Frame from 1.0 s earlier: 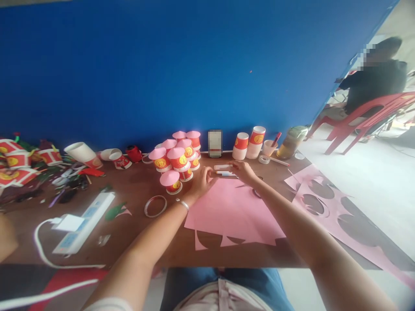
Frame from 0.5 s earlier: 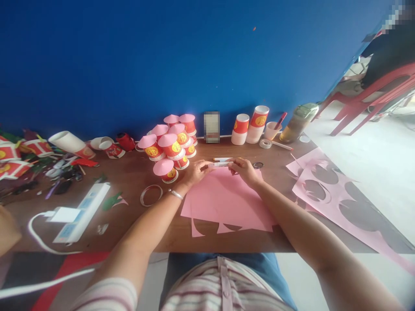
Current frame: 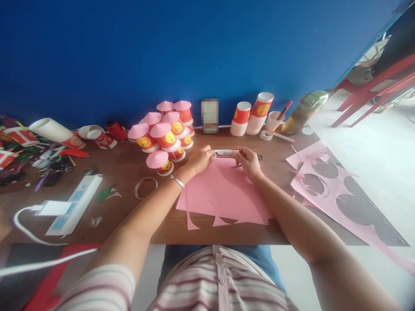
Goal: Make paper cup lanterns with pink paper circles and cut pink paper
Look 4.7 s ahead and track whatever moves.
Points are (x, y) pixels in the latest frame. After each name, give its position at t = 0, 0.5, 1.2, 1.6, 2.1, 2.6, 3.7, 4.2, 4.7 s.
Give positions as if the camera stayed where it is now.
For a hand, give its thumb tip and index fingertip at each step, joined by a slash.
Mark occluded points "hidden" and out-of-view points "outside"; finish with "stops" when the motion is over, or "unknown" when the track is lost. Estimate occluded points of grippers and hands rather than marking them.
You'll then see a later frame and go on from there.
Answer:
small white craft tool: (225, 155) (221, 157) (221, 162) (221, 162) (221, 163) (221, 163) (223, 162) (222, 164) (216, 167)
left hand: (213, 158)/(215, 157) (217, 165)/(218, 155) (217, 165)/(218, 161) (217, 165)/(218, 162) (217, 166)/(217, 163) (217, 165)/(217, 164) (219, 166)/(218, 160) (208, 181)/(209, 183) (209, 183)/(210, 185)
right hand: (232, 151)/(232, 152) (229, 153)/(227, 159) (228, 155)/(232, 167) (227, 157)/(231, 167) (227, 157)/(230, 169) (227, 158)/(230, 169) (227, 160)/(226, 163) (215, 167)/(218, 168) (212, 171)/(215, 172)

